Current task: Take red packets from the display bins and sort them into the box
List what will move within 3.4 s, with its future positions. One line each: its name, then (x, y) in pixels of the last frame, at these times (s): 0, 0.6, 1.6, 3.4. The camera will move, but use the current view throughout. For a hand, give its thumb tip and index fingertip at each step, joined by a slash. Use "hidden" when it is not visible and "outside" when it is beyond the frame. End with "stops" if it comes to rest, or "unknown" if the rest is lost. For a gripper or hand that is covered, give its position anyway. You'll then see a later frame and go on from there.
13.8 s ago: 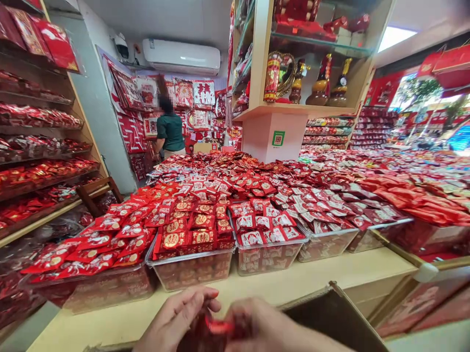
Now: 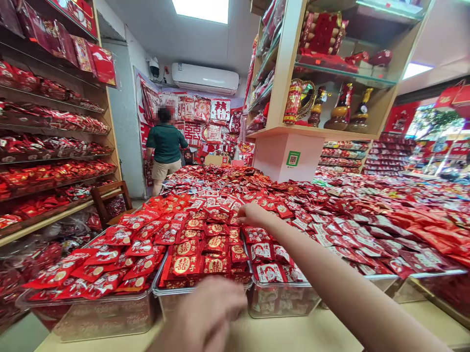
left hand: (228, 275)/(244, 265) (221, 225)/(222, 214) (223, 224)/(223, 216) (205, 226)/(205, 220)
right hand: (238, 221)/(238, 219) (240, 218)/(242, 221) (248, 213)/(250, 212) (234, 239)/(234, 241)

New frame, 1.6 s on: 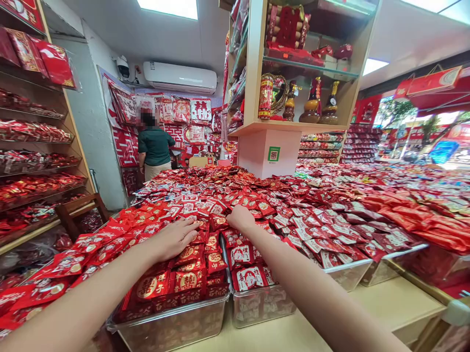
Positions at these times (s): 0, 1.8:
left hand: (199, 233)/(201, 224) (178, 239)/(180, 231)
right hand: (228, 217)/(231, 215) (210, 250)/(211, 252)

